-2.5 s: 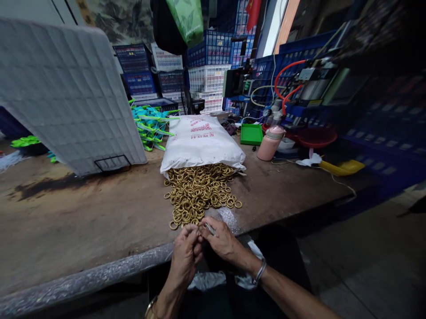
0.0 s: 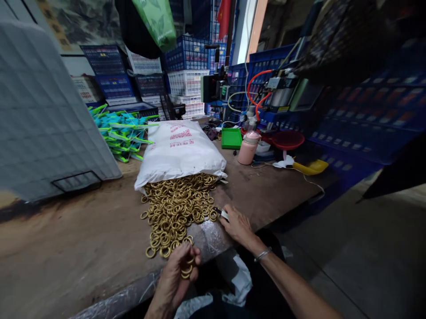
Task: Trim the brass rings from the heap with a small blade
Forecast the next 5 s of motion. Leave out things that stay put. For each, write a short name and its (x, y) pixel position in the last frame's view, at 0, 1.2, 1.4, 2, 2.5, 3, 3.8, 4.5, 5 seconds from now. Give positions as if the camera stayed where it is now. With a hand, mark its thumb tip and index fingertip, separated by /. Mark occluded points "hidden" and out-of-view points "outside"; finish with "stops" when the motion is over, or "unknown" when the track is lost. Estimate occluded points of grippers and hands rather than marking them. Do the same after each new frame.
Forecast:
small blade with white handle: (222, 214) (200, 234) (200, 234) (193, 247) (193, 241) (191, 236) (193, 240) (198, 243) (196, 256)
small bunch of brass rings: (187, 267) hidden hidden hidden (155, 281) (161, 283) hidden hidden hidden
left hand: (190, 243)/(192, 251) (190, 242)/(191, 253) (188, 243)/(189, 253) (186, 247)/(187, 255) (157, 254)/(162, 259) (162, 258)/(166, 263) (183, 252)/(184, 257) (187, 255)/(188, 266) (189, 254)/(189, 261)
right hand: (223, 217)/(224, 215) (191, 237)/(193, 242) (191, 236)/(193, 243) (202, 254)/(193, 248) (200, 246)/(194, 243) (194, 241)/(190, 240) (183, 244)/(185, 259) (189, 248)/(190, 255) (204, 262)/(195, 260)

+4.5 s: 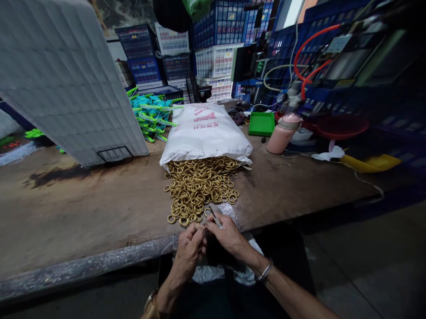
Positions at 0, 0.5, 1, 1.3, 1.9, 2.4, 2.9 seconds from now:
small blade with white handle: (216, 219) (213, 230) (213, 209) (209, 209) (221, 212) (219, 215) (217, 222)
left hand: (205, 226)/(205, 236) (207, 225)/(206, 232) (201, 231)/(206, 240) (196, 232)/(198, 231) (201, 222)/(201, 222) (208, 226)/(210, 227) (209, 230)/(210, 230)
right hand: (207, 221)/(207, 227) (220, 237)/(211, 233) (216, 214)/(213, 210) (209, 214)/(209, 208) (212, 214)/(212, 219) (208, 227)/(208, 224) (208, 219)/(217, 230)

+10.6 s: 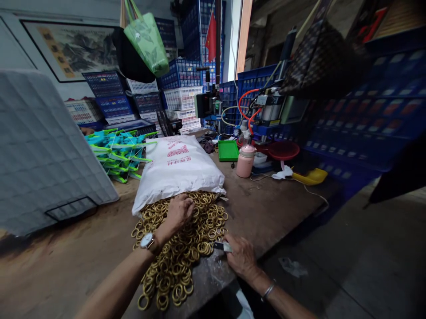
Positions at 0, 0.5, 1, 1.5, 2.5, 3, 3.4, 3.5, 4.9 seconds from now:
small blade with white handle: (223, 246) (223, 245) (227, 246) (198, 267) (210, 255) (218, 248) (219, 255) (218, 258) (219, 274)
brass ring: hidden hidden hidden hidden hidden (204, 252) (202, 253) (202, 257) (203, 273)
right hand: (232, 246)/(224, 244) (232, 246)/(225, 243) (228, 250)/(221, 247) (207, 268)/(198, 250) (205, 256)/(206, 259) (207, 251)/(211, 255) (205, 258)/(210, 263) (204, 261)/(209, 266) (207, 272)/(212, 282)

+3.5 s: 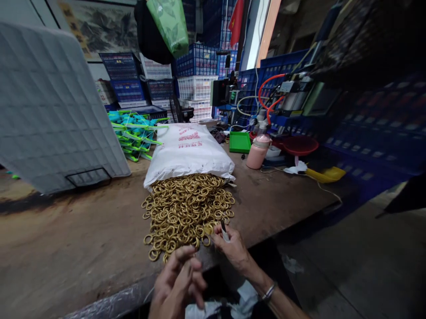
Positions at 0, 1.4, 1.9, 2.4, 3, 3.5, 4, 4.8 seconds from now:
small blade with white handle: (224, 232) (223, 246) (218, 233) (227, 234) (217, 250) (214, 246) (208, 260) (218, 238)
brass ring: (208, 229) (208, 243) (208, 230) hidden hidden hidden hidden hidden
brass ring: hidden hidden hidden (217, 241) (203, 251) (203, 255) (199, 258) hidden
right hand: (210, 233)/(214, 238) (212, 242)/(216, 251) (211, 232)/(210, 234) (219, 231)/(220, 240) (207, 246)/(213, 260) (206, 244)/(208, 258) (217, 268)/(206, 263) (222, 242)/(218, 238)

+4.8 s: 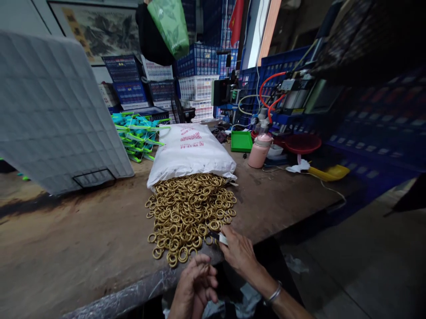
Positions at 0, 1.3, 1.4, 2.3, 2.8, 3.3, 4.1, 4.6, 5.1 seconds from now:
small blade with white handle: (220, 237) (214, 251) (210, 260) (211, 237) (210, 248) (210, 247) (204, 255) (204, 254) (212, 241)
brass ring: hidden (202, 255) (201, 257) (195, 295) hidden hidden hidden hidden hidden
brass ring: hidden hidden hidden hidden hidden (198, 248) (195, 253) (194, 253) (198, 266)
left hand: (207, 264)/(208, 262) (203, 254)/(204, 267) (203, 256)/(203, 265) (202, 267)/(202, 265) (196, 250)/(196, 252) (198, 250)/(199, 256) (195, 252)/(196, 259) (193, 253)/(195, 261) (195, 266)/(202, 280)
right hand: (224, 241)/(221, 237) (210, 253)/(211, 259) (215, 263)/(209, 262) (216, 240)/(213, 236) (212, 250)/(206, 246) (199, 244)/(203, 257) (212, 261)/(202, 258) (211, 261)/(202, 258) (218, 247)/(211, 244)

